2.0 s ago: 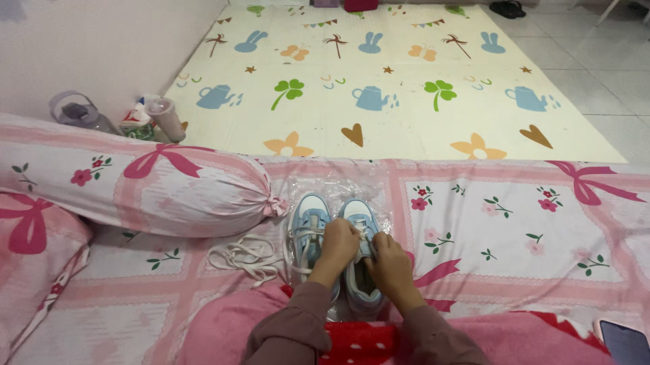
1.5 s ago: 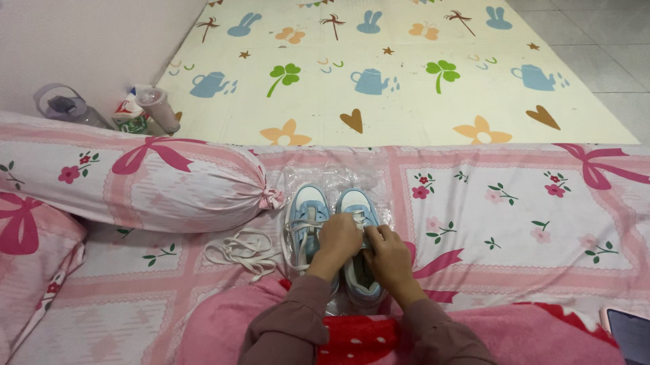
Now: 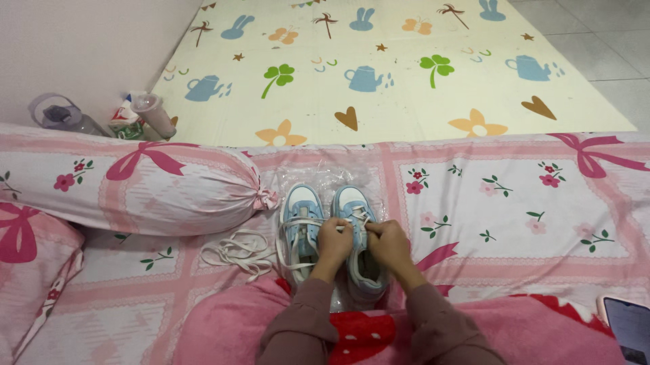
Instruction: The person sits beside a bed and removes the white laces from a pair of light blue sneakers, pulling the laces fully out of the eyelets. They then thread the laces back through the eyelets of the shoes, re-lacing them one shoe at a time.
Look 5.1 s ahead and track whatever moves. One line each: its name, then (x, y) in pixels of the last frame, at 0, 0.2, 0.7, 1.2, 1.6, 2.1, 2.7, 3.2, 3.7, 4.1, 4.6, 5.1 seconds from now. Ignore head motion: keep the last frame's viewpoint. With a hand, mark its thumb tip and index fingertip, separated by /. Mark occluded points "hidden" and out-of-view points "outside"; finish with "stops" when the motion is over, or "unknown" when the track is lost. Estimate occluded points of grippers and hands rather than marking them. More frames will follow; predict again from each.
left hand: (351, 223)/(347, 224) (352, 225)/(348, 225) (357, 225)/(355, 225) (367, 221)/(361, 224) (349, 227)/(347, 230) (360, 228)/(357, 227) (355, 234)/(357, 224) (355, 224)/(353, 225) (360, 229)/(357, 228) stops

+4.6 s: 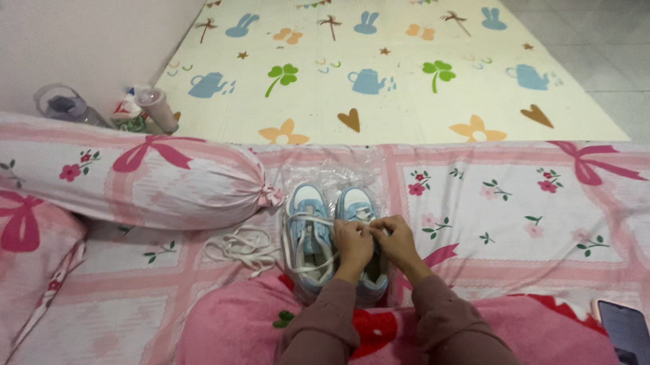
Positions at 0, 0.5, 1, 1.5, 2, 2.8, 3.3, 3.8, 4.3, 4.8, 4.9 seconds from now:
white shoelace: (367, 225) (367, 225) (367, 225) (375, 210) (370, 211) (370, 226) (365, 226) (379, 221) (364, 222) (403, 222) (407, 228)
left hand: (367, 225)/(364, 227) (365, 226)/(363, 227) (365, 228)/(356, 222) (377, 209)/(377, 209) (368, 207)/(370, 211) (367, 230)/(365, 231) (367, 228)/(363, 230) (356, 235)/(353, 222) (359, 239)/(353, 234) (351, 237)/(349, 234) (353, 236)/(349, 235)
right hand: (370, 229)/(372, 224) (375, 231)/(373, 223) (370, 230)/(377, 227) (386, 204)/(387, 209) (376, 212)/(376, 208) (377, 231)/(373, 229) (374, 229)/(369, 228) (410, 211)/(407, 209) (374, 218)/(377, 216) (462, 209)/(471, 214) (460, 207)/(465, 205)

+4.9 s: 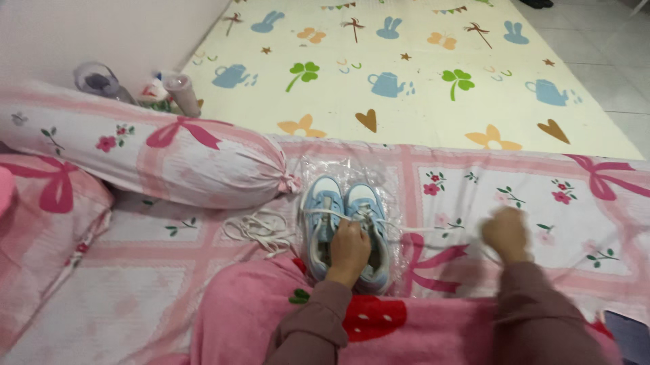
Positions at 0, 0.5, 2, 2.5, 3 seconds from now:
white shoelace: (416, 228) (403, 225) (382, 228) (404, 195) (491, 161)
left hand: (363, 231)/(359, 230) (357, 227)/(355, 227) (339, 224)/(341, 216) (368, 233)/(373, 233) (374, 234)/(374, 233)
right hand: (472, 211)/(477, 210) (408, 221)/(416, 224) (385, 225)/(390, 238) (432, 163)/(417, 170) (511, 95)/(484, 89)

